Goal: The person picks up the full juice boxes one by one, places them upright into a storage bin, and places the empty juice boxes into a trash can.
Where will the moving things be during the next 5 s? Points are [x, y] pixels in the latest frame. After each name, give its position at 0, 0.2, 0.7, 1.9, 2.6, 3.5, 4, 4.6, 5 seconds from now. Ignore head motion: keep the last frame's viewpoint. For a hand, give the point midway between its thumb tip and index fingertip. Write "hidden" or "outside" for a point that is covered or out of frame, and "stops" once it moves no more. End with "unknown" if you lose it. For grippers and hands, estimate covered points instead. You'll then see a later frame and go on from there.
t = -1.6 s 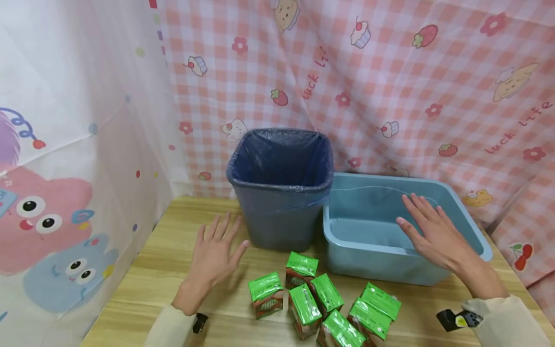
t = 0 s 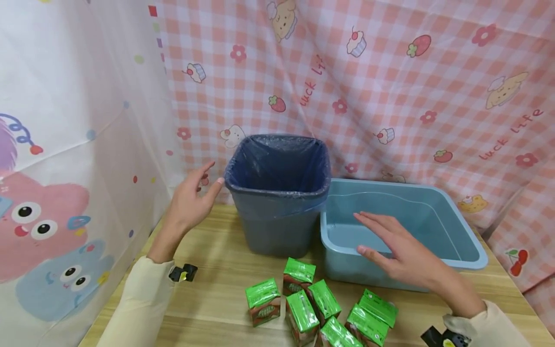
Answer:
green and red juice box: [323, 301] [323, 301] [323, 301] [324, 300] [322, 298] [326, 295] [332, 286] [337, 272] [337, 258]
left hand: [221, 170] [227, 163] [240, 159] [249, 160] stops
right hand: [351, 228] [341, 236] [325, 258] [312, 291] [308, 287] [313, 283] [319, 272] [328, 259] [331, 246]

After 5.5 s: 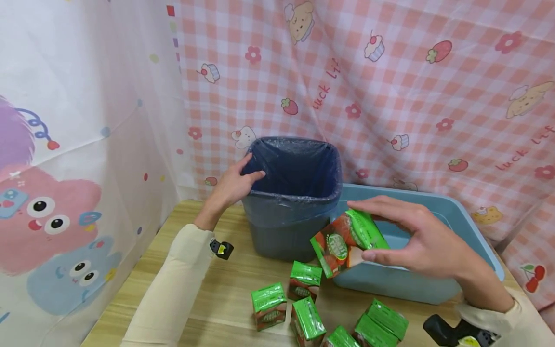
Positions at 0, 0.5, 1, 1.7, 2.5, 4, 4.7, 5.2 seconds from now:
green and red juice box: [348, 242] [344, 209] [337, 181] [311, 162] [291, 163] [295, 175] hidden hidden
right hand: [350, 229] [353, 195] [352, 166] [323, 146] [295, 150] [287, 164] [291, 159] [293, 166]

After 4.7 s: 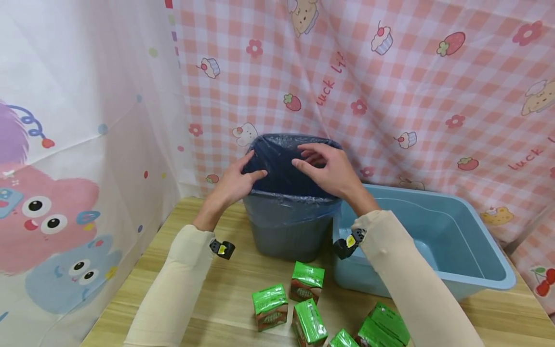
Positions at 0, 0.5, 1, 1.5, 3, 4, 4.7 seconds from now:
right hand: [294, 158] [295, 165] [299, 188] [297, 233] [299, 267] [303, 272] [299, 269]

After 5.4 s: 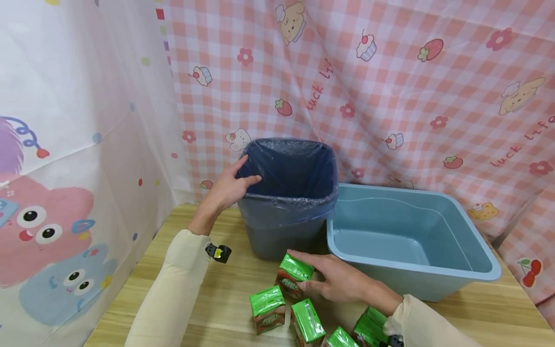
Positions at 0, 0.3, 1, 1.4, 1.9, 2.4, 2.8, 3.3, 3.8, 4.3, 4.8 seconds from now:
green and red juice box: [294, 276] [294, 273] [295, 264] [294, 258] [294, 250] [292, 233] [290, 218] [290, 195] [296, 159] [289, 161] [288, 172]
right hand: [290, 264] [291, 261] [291, 252] [292, 247] [294, 240] [299, 221] [300, 205] [305, 182] [310, 147] [296, 151] [291, 163]

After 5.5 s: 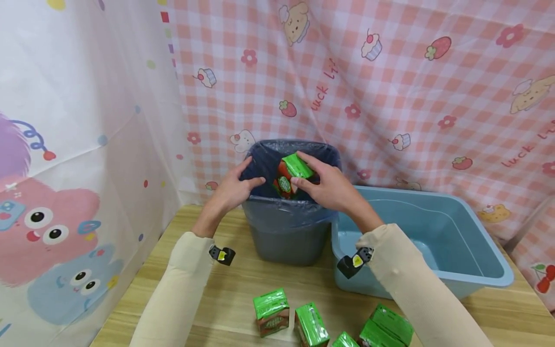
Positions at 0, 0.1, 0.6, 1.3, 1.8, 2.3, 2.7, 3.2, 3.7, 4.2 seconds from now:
right hand: [292, 166] [292, 165] [292, 163] [297, 190] [302, 234] [300, 279] [298, 306] [299, 318] stops

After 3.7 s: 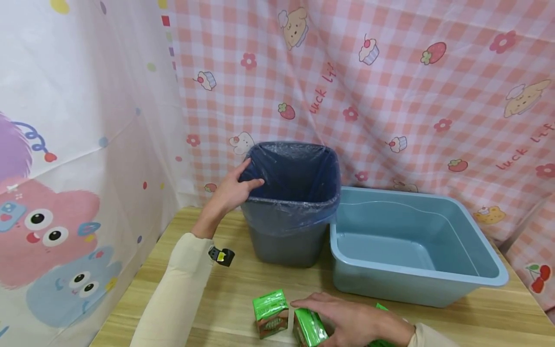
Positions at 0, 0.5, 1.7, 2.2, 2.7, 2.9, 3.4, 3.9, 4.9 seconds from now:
green and red juice box: [310, 329] [309, 328] [312, 302] [313, 295] [313, 287] [313, 282] [308, 249] [299, 185] [291, 173]
right hand: [299, 319] [300, 317] [302, 288] [306, 280] [308, 271] [308, 267] [311, 235] [311, 174] [296, 161]

